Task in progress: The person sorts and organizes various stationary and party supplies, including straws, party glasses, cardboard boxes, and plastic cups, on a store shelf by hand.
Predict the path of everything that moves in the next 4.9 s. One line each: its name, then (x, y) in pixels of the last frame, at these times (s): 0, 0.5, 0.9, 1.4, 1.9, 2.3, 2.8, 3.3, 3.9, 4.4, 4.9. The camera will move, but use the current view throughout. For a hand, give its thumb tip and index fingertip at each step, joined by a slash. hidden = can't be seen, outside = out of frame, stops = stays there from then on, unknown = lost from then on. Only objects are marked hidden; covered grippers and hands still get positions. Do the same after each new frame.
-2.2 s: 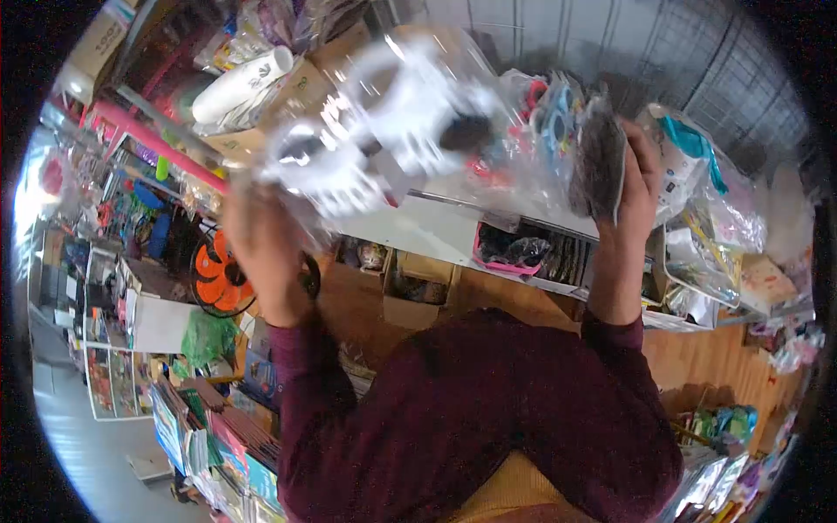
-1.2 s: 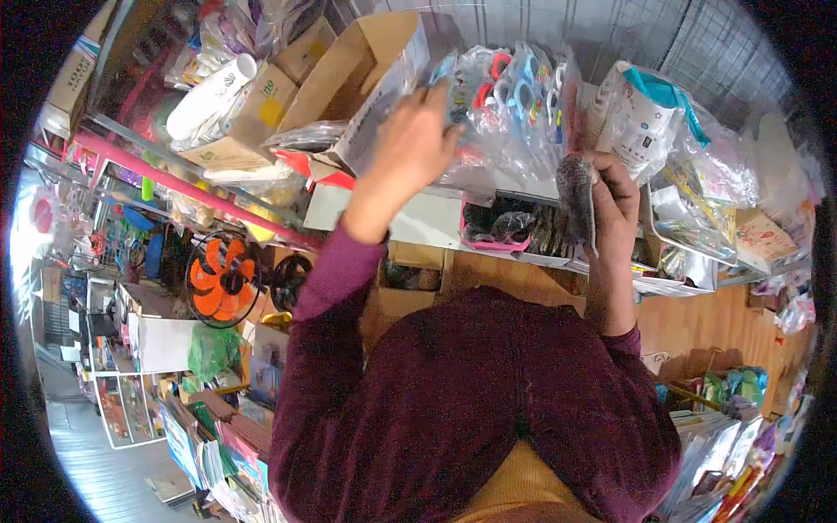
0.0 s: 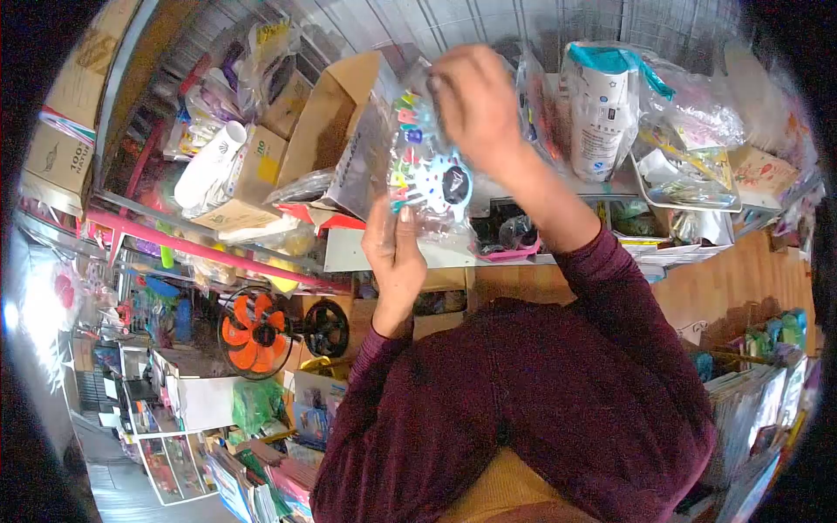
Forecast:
gray cleaning cloth: (434, 102) (505, 175) (399, 272) (511, 211) (516, 222) (513, 226) (536, 233) (536, 141) (439, 58) (466, 219) (480, 208)
bagged light blue party glasses: (429, 163) (443, 164) (363, 247) (276, 164) (308, 177) (308, 177) (308, 177) (308, 177) (308, 177) (308, 177) hidden
bagged light blue party glasses: (490, 99) (490, 99) (490, 99) (490, 99) (490, 99) (490, 99) (495, 84) (463, 90) (457, 135) (397, 123) (379, 118)
left hand: (404, 209)/(405, 193) (387, 215)/(378, 189) (397, 224)/(381, 190) (228, 171)/(220, 159) (261, 163)/(253, 164) (442, 119)/(432, 105) (495, 100)/(474, 93) (429, 116)/(424, 110) (436, 170)/(423, 174) (372, 161)/(369, 163) (327, 141)/(322, 147)
right hand: (437, 92)/(435, 73) (455, 151)/(450, 114) (414, 257)/(385, 231) (515, 205)/(508, 176) (517, 208)/(514, 186) (516, 217)/(513, 192) (540, 222)/(539, 201) (531, 137)/(544, 94) (445, 58)/(431, 35) (486, 196)/(467, 178) (472, 203)/(466, 176)

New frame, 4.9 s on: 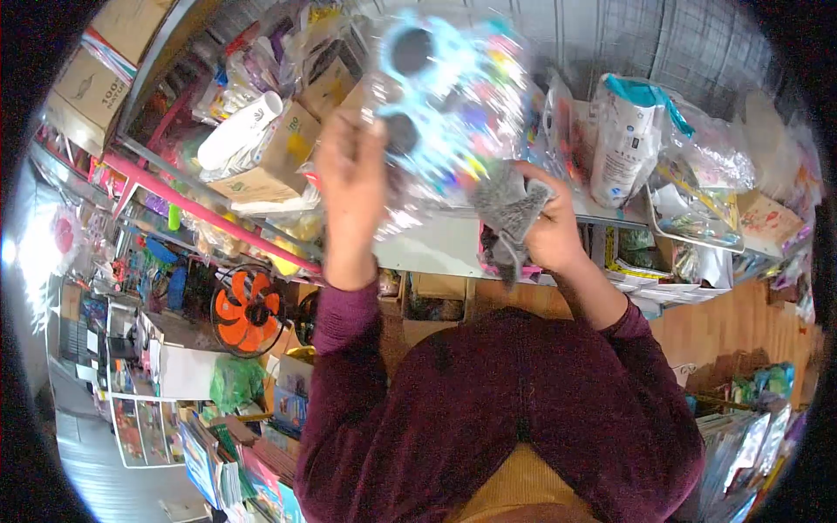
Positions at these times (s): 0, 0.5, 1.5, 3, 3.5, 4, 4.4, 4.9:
gray cleaning cloth: (507, 209) (561, 204) (582, 209) (538, 213) (563, 225) (468, 190) (573, 175) (537, 191)
bagged light blue party glasses: (438, 105) (349, 88) (342, 154) stops
bagged red party glasses: (557, 124) (557, 124) (557, 124) (563, 134) (495, 114) (474, 128) (460, 153) (517, 184)
left hand: (379, 119)/(371, 124) (318, 97)/(307, 91) (348, 79)/(357, 63) (560, 113)/(539, 107) (462, 93)/(466, 81) (430, 129)/(438, 118) (421, 131)/(430, 108) (509, 162)/(515, 133)
right hand: (501, 203)/(498, 177) (557, 192)/(552, 174) (579, 197)/(575, 178) (551, 224)/(552, 197) (567, 222)/(572, 198) (482, 192)/(470, 168) (570, 182)/(565, 155) (509, 176)/(520, 108)

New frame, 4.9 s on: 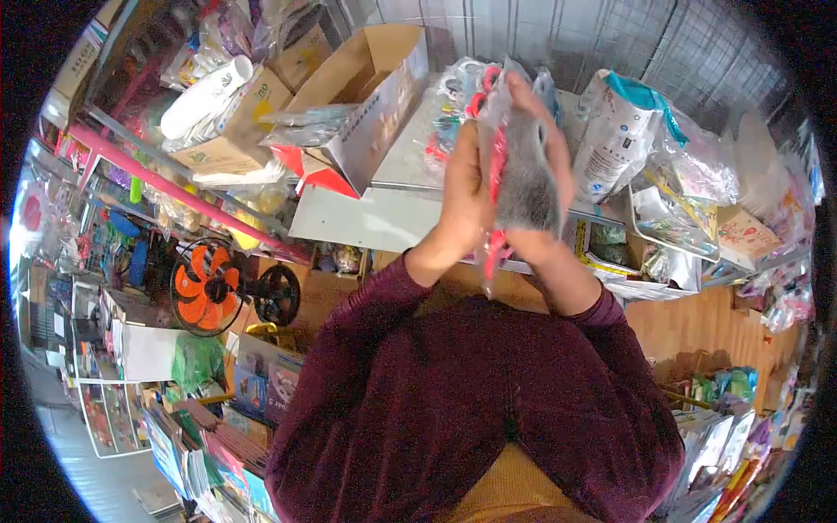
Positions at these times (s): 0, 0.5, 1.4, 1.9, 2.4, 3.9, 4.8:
gray cleaning cloth: (527, 183) (565, 196) (524, 197) (520, 197) (518, 196) (507, 54) (518, 172)
bagged red party glasses: (497, 170) (330, 81) hidden hidden hidden hidden hidden
bagged bright blue party glasses: (545, 98) (545, 98) (545, 98) (551, 123) (550, 104) (452, 119) (346, 87)
left hand: (495, 147)/(503, 117) (309, 29)/(302, 11) (447, 71)/(461, 44) (544, 111)/(526, 98) (539, 101)/(525, 86) (430, 148)/(424, 122) (355, 48)/(353, 48)
right hand: (498, 163)/(518, 92) (563, 199)/(568, 157) (530, 200)/(533, 176) (528, 204)/(533, 178) (528, 204)/(533, 181) (497, 68)/(478, 55) (533, 181)/(525, 151)

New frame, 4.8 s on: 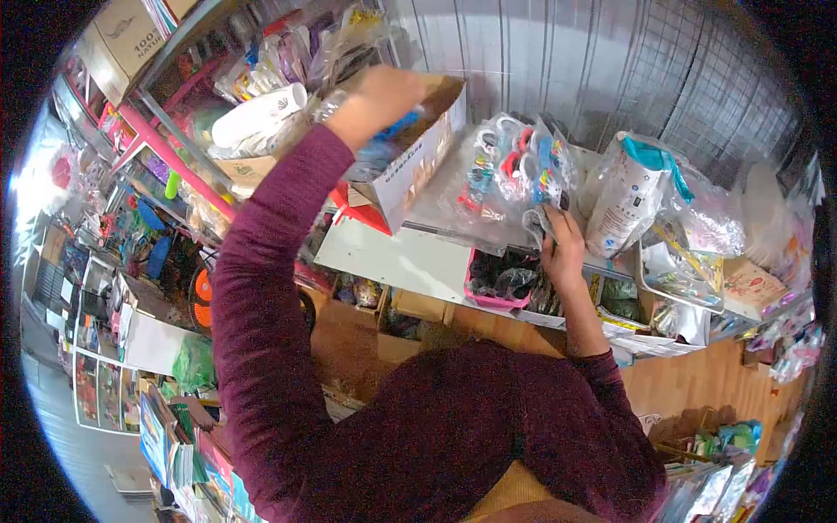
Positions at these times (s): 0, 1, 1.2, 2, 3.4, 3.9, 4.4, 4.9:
gray cleaning cloth: (539, 225) (540, 233) (540, 236) (540, 231) (532, 233) (544, 241) (550, 239) (580, 221)
bagged white and blue party glasses: (552, 170) (552, 170) (552, 170) (552, 170) (568, 175) (564, 169) (548, 143) (494, 243)
long open white cardboard box: (408, 150) (413, 154) (414, 150) (389, 180) (377, 176) stops
left hand: (404, 95)/(402, 95) (427, 124)/(421, 121) (435, 117)/(421, 116) (414, 144)/(413, 142) (572, 185)/(566, 152) (561, 177)/(559, 136) (539, 155)/(537, 129) (465, 262)/(467, 223)
right hand: (552, 235)/(547, 206) (550, 241)/(548, 209) (548, 240)/(548, 209) (553, 237)/(550, 209) (542, 245)/(548, 224) (549, 243)/(556, 228) (553, 244)/(559, 229) (581, 217)/(579, 195)

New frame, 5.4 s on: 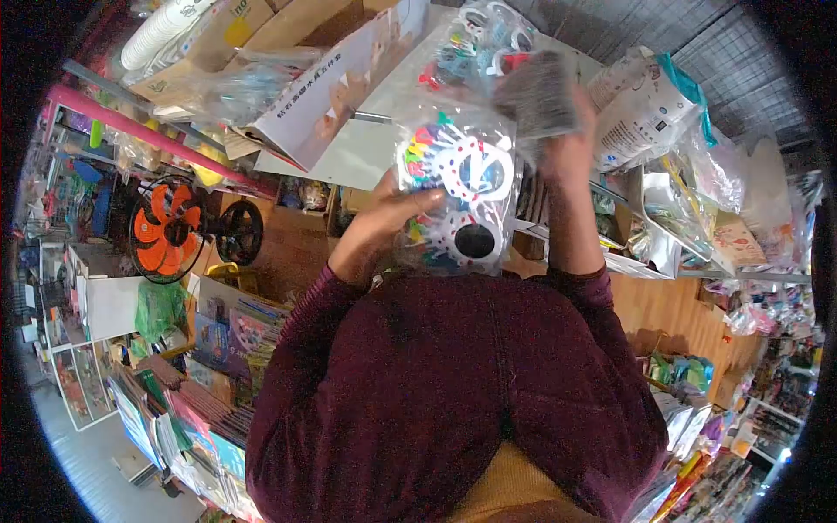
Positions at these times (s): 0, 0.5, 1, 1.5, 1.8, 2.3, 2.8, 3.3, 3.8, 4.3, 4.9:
gray cleaning cloth: (539, 98) (519, 124) (547, 107) (553, 112) (609, 129) (442, 143) outside (540, 53) (548, 123) (529, 101) (445, 97)
bagged white and blue party glasses: (458, 190) (467, 130) (493, 96) (467, 87) (430, 58) (449, 43) (467, 111) (437, 68) (473, 21) (431, 46) (444, 50)
left hand: (443, 200)/(436, 172) (466, 133)/(462, 100) (487, 143)/(458, 85) (470, 138)/(464, 108) (442, 105)/(432, 77) (452, 122)/(436, 81) (460, 174)/(452, 136) (434, 134)/(422, 77) (458, 118)/(390, 24) (387, 67)/(386, 41) (366, 79)/(381, 50)
right hand: (519, 112)/(524, 78) (484, 141)/(503, 104) (519, 103)/(526, 90) (538, 99)/(548, 75) (588, 113)/(630, 76) (449, 135)/(465, 61) (500, 11)/outside (533, 36)/(488, 26) (491, 99)/(527, 41) (457, 117)/(434, 85) (448, 100)/(392, 45)

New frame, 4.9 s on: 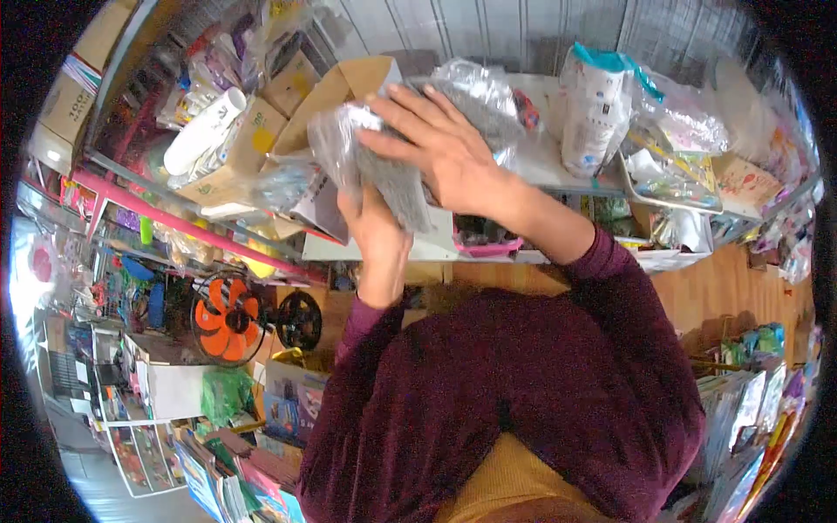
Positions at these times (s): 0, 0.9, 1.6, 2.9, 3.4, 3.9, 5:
gray cleaning cloth: (416, 160) (546, 161) (537, 169) (530, 176) (528, 179) (514, 175) (534, 171)
bagged white and blue party glasses: (412, 124) (289, 68) (310, 130) (317, 141) stops
long open white cardboard box: (324, 144) (324, 144) (324, 144) (324, 144) (324, 144) (335, 135) (325, 173)
left hand: (361, 162)/(366, 139) (236, 66)/(238, 49) (297, 138)/(304, 117) (302, 138)/(301, 96) (413, 161)/(406, 137) (398, 161)/(397, 140) (410, 159)/(411, 154)
right hand: (423, 161)/(367, 135) (526, 152)/(527, 135) (521, 160)/(524, 141) (526, 169)/(525, 145) (529, 180)/(523, 146) (515, 178)/(519, 144) (526, 164)/(526, 149)

